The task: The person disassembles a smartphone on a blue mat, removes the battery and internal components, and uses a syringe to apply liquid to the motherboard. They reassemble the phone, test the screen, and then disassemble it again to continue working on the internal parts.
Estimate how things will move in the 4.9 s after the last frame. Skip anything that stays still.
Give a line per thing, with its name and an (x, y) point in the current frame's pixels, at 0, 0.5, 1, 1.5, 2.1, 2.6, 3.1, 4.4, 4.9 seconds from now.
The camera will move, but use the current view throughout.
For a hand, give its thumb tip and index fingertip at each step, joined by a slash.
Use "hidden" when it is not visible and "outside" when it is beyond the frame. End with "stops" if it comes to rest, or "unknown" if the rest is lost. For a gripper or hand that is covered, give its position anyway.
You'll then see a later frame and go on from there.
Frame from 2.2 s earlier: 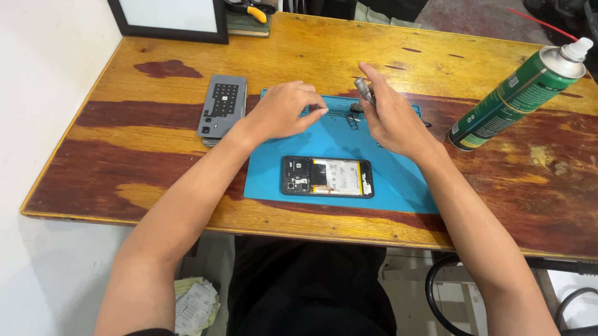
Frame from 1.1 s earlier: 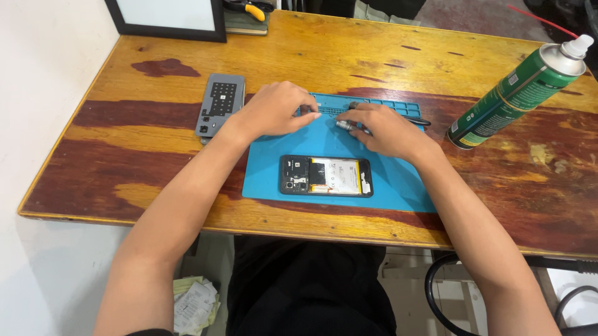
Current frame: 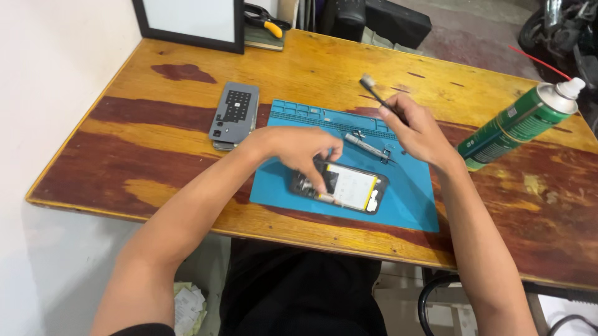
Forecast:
black smartphone with back cover removed: (340, 185) (331, 125) (326, 134) (327, 137) (326, 137) (323, 137) (327, 137) (331, 137) (288, 112)
small black cleaning brush: (381, 100) (356, 116) (377, 100) (371, 103) (361, 111) (368, 105) (361, 107) (366, 129) (340, 123)
left hand: (320, 192)/(330, 158) (309, 81)/(335, 82) (293, 85)/(349, 104) (308, 89)/(352, 103) (307, 89)/(350, 106) (305, 88)/(346, 108) (308, 90)/(352, 104) (316, 95)/(353, 113) (260, 71)/(296, 88)
right hand: (384, 115)/(388, 118) (340, 131)/(334, 132) (389, 92)/(389, 127) (376, 102)/(391, 118) (365, 113)/(383, 123) (375, 105)/(391, 114) (366, 110)/(381, 116) (360, 117)/(364, 107) (341, 130)/(344, 126)

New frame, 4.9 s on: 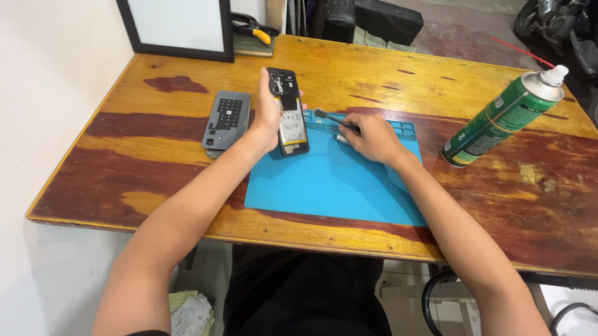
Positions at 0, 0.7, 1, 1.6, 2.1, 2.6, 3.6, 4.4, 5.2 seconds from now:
black smartphone with back cover removed: (289, 111) (308, 122) (315, 124) (317, 127) (319, 129) (317, 128) (317, 130) (315, 129) (313, 126)
small black cleaning brush: (340, 122) (353, 107) (344, 115) (354, 104) (349, 107) (352, 103) (336, 118) (338, 121) (340, 117)
left hand: (262, 69)/(297, 87) (300, 72)/(337, 96) (311, 81)/(345, 103) (312, 82)/(350, 106) (316, 87)/(351, 109) (310, 86)/(348, 104) (313, 88)/(348, 106) (310, 85)/(345, 105) (305, 80)/(341, 97)
right hand: (341, 130)/(343, 126) (361, 109)/(366, 125) (353, 115)/(362, 126) (361, 104)/(364, 111) (356, 111)/(363, 113) (359, 105)/(371, 115) (343, 119)/(360, 131) (346, 117)/(362, 127) (348, 116)/(370, 131)

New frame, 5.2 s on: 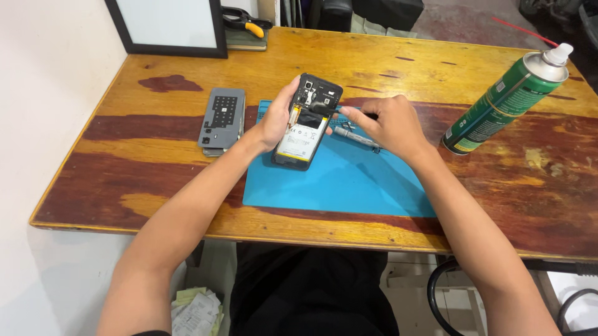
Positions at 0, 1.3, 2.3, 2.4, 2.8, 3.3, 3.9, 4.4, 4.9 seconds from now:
small black cleaning brush: (335, 111) (343, 116) (328, 143) (332, 130) (332, 140) (326, 150) (327, 154) (335, 148) (327, 150)
left hand: (296, 76)/(334, 91) (290, 75)/(327, 92) (289, 74)/(326, 92) (289, 74)/(326, 93) (293, 77)/(328, 95) (293, 74)/(330, 94) (292, 76)/(328, 93) (288, 75)/(327, 92) (283, 77)/(319, 83)
right hand: (342, 111)/(366, 124) (349, 118)/(379, 133) (337, 144)/(365, 145) (343, 133)/(370, 133) (341, 139)/(369, 136) (334, 150)/(359, 145) (336, 155)/(368, 151) (342, 147)/(373, 145) (334, 149)/(359, 147)

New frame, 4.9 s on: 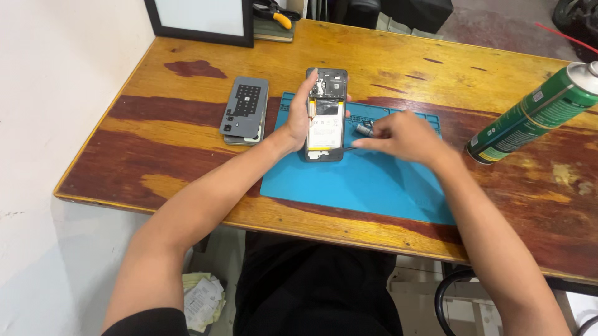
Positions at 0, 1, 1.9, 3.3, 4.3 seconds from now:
small black cleaning brush: (349, 148) (327, 153) (332, 129) (322, 153) (335, 134)
left hand: (312, 71)/(346, 80) (313, 70)/(353, 84) (305, 67)/(354, 83) (299, 66)/(353, 84) (298, 64)/(364, 84)
right hand: (357, 148)/(381, 148) (336, 156)/(365, 158) (341, 130)/(365, 138) (331, 155)/(356, 158) (340, 135)/(358, 129)

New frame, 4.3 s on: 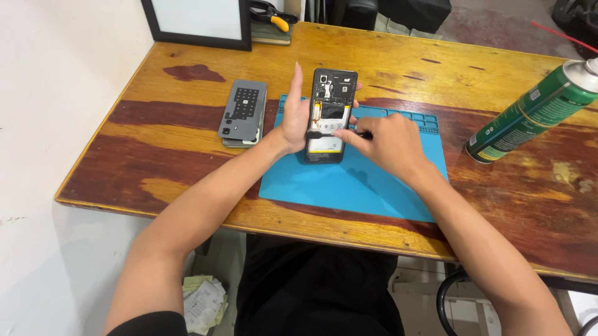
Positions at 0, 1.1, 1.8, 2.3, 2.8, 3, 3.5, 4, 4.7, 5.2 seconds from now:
black smartphone with back cover removed: (331, 116) (337, 121) (341, 123) (338, 122) (333, 120) (332, 120) stops
small black cleaning brush: (332, 134) (342, 119) (364, 95) (366, 92) (373, 89) (362, 99) (363, 100) (363, 106) (364, 115) (364, 120)
left hand: (293, 65)/(360, 84) (307, 75)/(365, 93) (315, 79)/(369, 97) (314, 76)/(365, 94) (307, 72)/(363, 93) (305, 70)/(363, 92) (302, 68)/(359, 90) stops
right hand: (336, 136)/(355, 129) (350, 119)/(369, 122) (373, 97)/(392, 107) (376, 94)/(394, 107) (381, 91)/(397, 104) (372, 102)/(385, 112) (375, 99)/(395, 110) (371, 109)/(395, 123) (375, 116)/(400, 129) (374, 120)/(401, 126)

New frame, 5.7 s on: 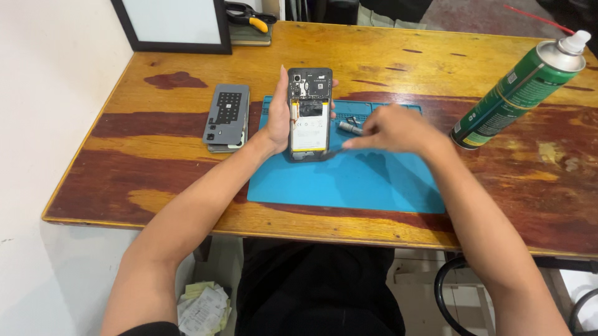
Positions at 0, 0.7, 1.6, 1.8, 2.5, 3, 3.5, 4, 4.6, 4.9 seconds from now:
black smartphone with back cover removed: (310, 115) (311, 115) (321, 129) (321, 133) (322, 134) (323, 132) stops
small black cleaning brush: (338, 150) (321, 146) (361, 95) (341, 116) (333, 130) (343, 112) (341, 138) (351, 98) (354, 92) (346, 157)
left hand: (279, 68)/(335, 81) (280, 67)/(336, 86) (317, 83)/(324, 100) (297, 78)/(328, 98) (292, 77)/(326, 94) (292, 78)/(328, 86) (284, 78)/(327, 84) (283, 81)/(327, 86) stops
right hand: (347, 152)/(373, 148) (332, 144)/(363, 144) (372, 93)/(393, 111) (351, 119)/(376, 131) (341, 133)/(376, 141) (352, 113)/(376, 119) (355, 135)/(386, 135) (358, 98)/(380, 109) (365, 91)/(385, 104) (356, 157)/(393, 148)

